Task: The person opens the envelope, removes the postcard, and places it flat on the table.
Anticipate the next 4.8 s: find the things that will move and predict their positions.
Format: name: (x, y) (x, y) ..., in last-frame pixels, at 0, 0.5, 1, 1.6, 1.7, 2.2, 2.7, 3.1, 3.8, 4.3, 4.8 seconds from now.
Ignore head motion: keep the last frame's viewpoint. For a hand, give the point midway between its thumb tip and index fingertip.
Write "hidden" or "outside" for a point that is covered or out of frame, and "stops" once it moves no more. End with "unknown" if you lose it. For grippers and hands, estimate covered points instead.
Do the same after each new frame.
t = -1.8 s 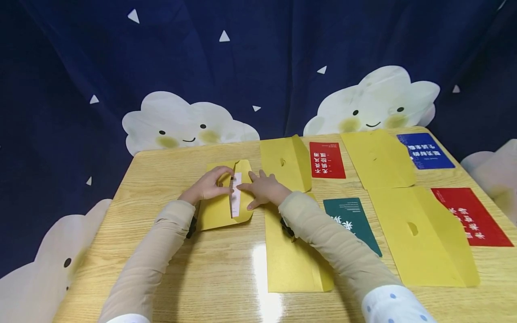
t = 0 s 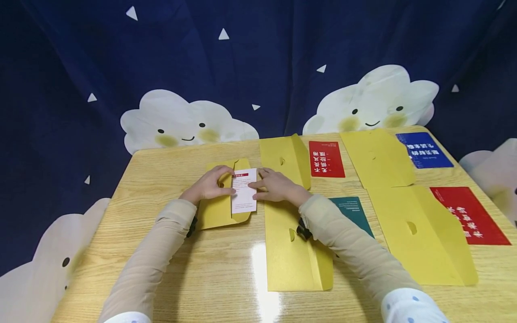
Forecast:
small yellow envelope: (223, 196) (222, 196) (223, 197) (223, 197) (223, 197) (223, 197) (220, 196) (213, 198) (205, 198) (202, 198) hidden
white postcard with red stripe: (244, 190) (243, 190) (243, 188) (246, 187) (246, 187) (252, 185) (256, 185) (255, 185) (258, 187) (253, 191) hidden
left hand: (238, 182) (237, 183) (238, 184) (239, 184) (239, 184) (238, 184) (236, 186) (230, 189) (221, 189) (215, 187) unknown
right hand: (252, 191) (251, 192) (249, 187) (254, 186) (256, 186) (263, 182) (267, 181) (268, 180) (270, 181) (264, 186) unknown

